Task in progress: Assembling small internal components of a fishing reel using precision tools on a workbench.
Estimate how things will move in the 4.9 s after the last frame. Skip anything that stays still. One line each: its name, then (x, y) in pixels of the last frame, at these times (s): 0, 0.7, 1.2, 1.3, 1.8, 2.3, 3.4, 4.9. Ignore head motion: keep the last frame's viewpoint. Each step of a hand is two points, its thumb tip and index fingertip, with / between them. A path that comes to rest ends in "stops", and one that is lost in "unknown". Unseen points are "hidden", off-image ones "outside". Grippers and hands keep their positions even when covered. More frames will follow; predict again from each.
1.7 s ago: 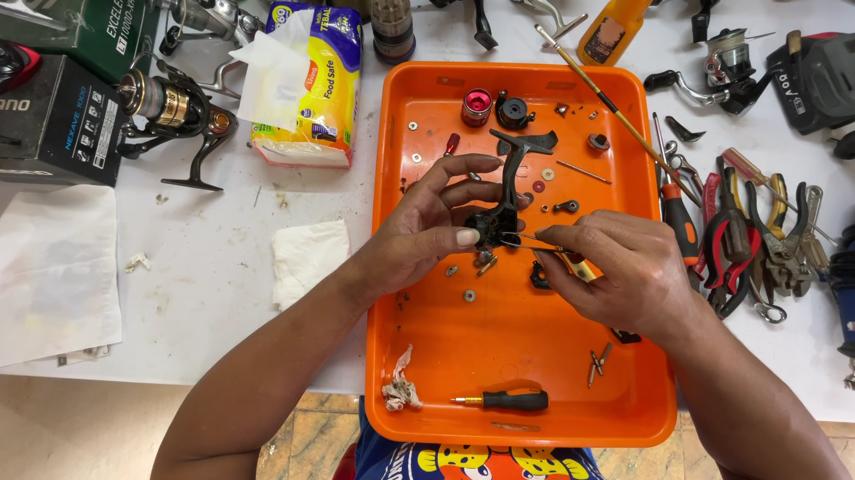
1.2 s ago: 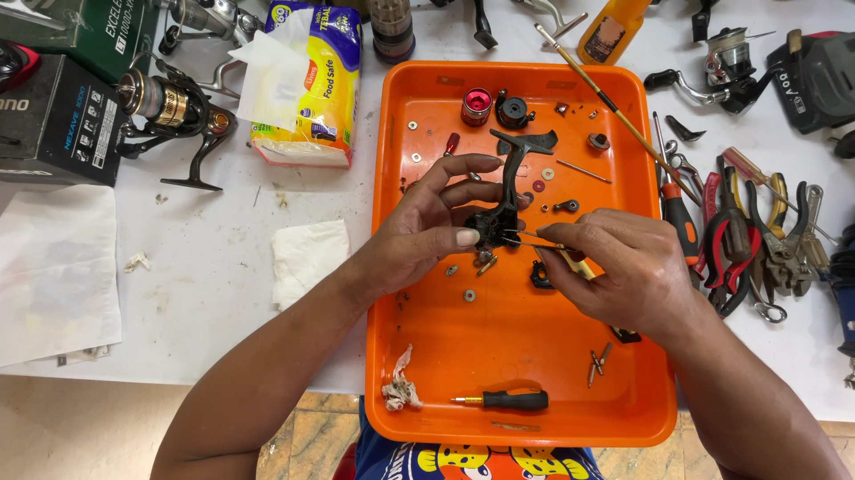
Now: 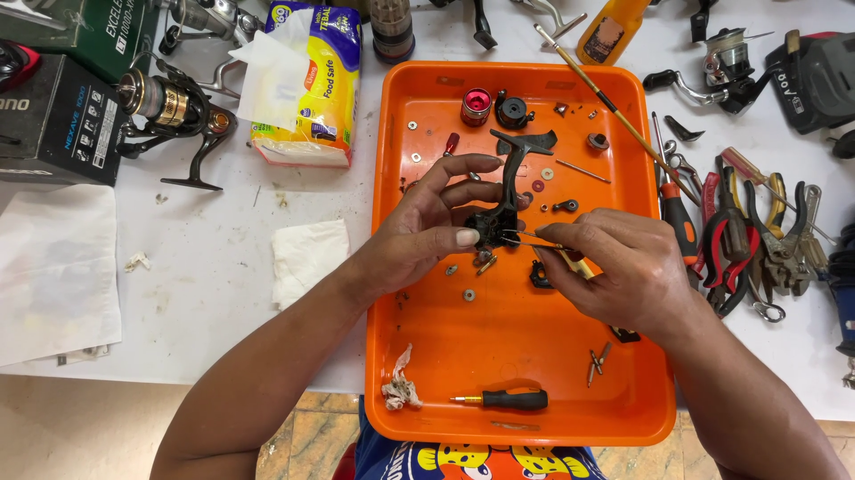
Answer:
black fishing reel body: (501, 211) (501, 211) (501, 211) (501, 211) (501, 212) (501, 212) (492, 205) (506, 232)
metal tweezers: (541, 243) (540, 243) (540, 243) (540, 243) (540, 243) (541, 243) (572, 206) (579, 207)
left hand: (472, 238)/(494, 161) (474, 240)/(495, 161) (474, 240)/(495, 161) (474, 240)/(494, 161) (473, 239)/(494, 161) (472, 239)/(493, 160) (462, 223)/(482, 161) (484, 265)/(523, 188)
right hand: (541, 243)/(544, 236) (540, 243)/(543, 236) (540, 241)/(545, 237) (541, 242)/(546, 237) (541, 244)/(546, 238) (543, 245)/(546, 236) (580, 215)/(580, 209) (583, 215)/(583, 204)

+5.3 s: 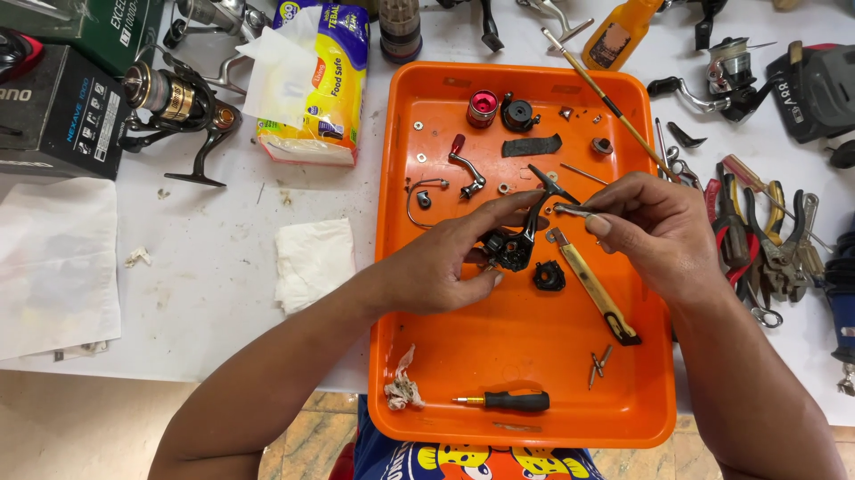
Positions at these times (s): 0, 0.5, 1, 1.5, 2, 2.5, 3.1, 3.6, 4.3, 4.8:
black fishing reel body: (517, 240) (521, 306) (525, 338) (528, 345) (533, 350) (526, 347) stops
metal tweezers: (585, 213) (591, 211) (582, 212) (577, 212) (576, 210) (576, 209) (570, 209) (578, 215) (563, 232) (563, 232)
brass pinion shaft: (495, 267) (495, 267) (495, 267) (495, 267) (495, 267) (495, 267) (501, 274) (519, 231) stops
small metal bearing: (558, 208) (564, 207) (554, 207) (549, 207) (548, 205) (546, 202) (537, 203) (548, 210) (533, 230) (530, 231)
left hand: (496, 273)/(542, 193) (504, 335)/(570, 285) (501, 372)/(568, 328) (502, 370)/(555, 328) (513, 367)/(563, 334) (492, 285)/(487, 272) (488, 273)/(479, 275) (498, 235)/(499, 231) stops
right hand: (591, 222)/(591, 209) (597, 217)/(596, 207) (587, 219)/(585, 210) (582, 220)/(580, 211) (579, 217)/(579, 210) (579, 217)/(578, 202) (579, 218)/(577, 202) (581, 224)/(580, 206) (566, 239)/(560, 222) (568, 241)/(561, 222)

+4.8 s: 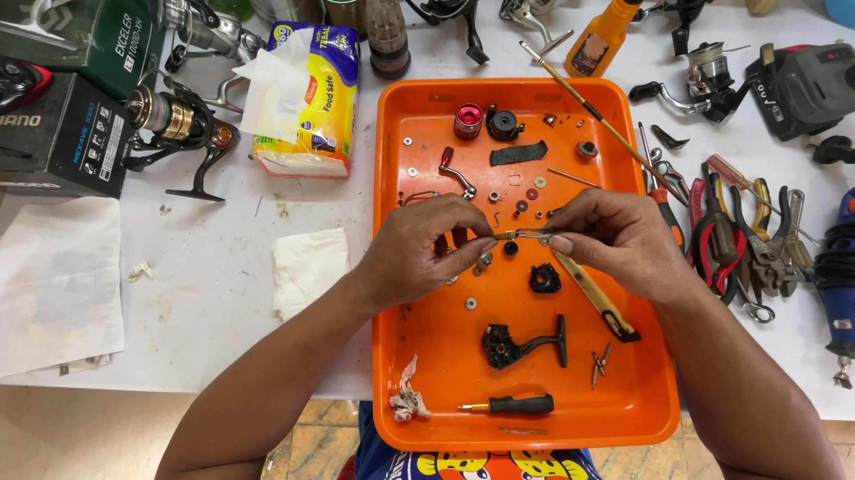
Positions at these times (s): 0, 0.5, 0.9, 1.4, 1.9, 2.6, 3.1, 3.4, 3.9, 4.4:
metal tweezers: (549, 233) (549, 232) (548, 231) (550, 227) (550, 227) (550, 233) (550, 233) (560, 237) (564, 263) (561, 265)
brass pinion shaft: (504, 236) (504, 234) (506, 235) (506, 237) (506, 236) (506, 235) (506, 236) (504, 249) (514, 270) (515, 270)
left hand: (490, 240)/(490, 235) (488, 239)/(488, 235) (491, 240)/(491, 236) (493, 242)/(492, 238) (493, 242)/(492, 239) (493, 242)/(490, 237) (491, 242)/(490, 237) (494, 253)/(494, 246) (502, 264)/(505, 259) (504, 263)/(506, 260)
right hand: (553, 242)/(546, 224) (551, 245)/(550, 224) (550, 242)/(548, 220) (553, 240)/(551, 217) (553, 237)/(551, 214) (554, 243)/(555, 221) (554, 245)/(555, 225) (561, 246)/(561, 225) (559, 272)/(558, 251) (558, 271)/(557, 255)

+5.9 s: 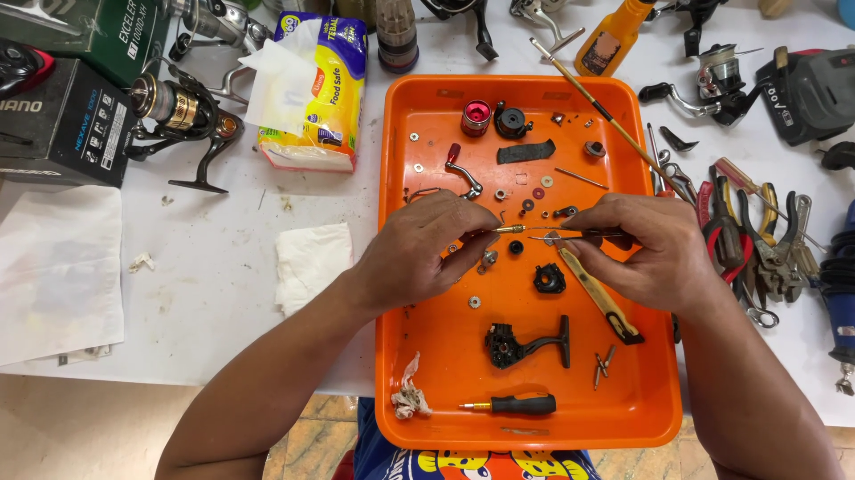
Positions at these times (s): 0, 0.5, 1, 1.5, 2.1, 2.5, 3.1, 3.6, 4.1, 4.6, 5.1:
left hand: (491, 234)/(491, 230) (488, 232)/(491, 225) (489, 234)/(493, 225) (487, 233)/(490, 225) (487, 234)/(489, 224) (487, 233)/(489, 222) (487, 227)/(486, 212) stops
right hand: (564, 242)/(568, 226) (560, 241)/(566, 225) (560, 242)/(564, 231) (560, 242)/(566, 231) (557, 244)/(566, 233) (555, 247)/(564, 238) (555, 243)/(556, 236) stops

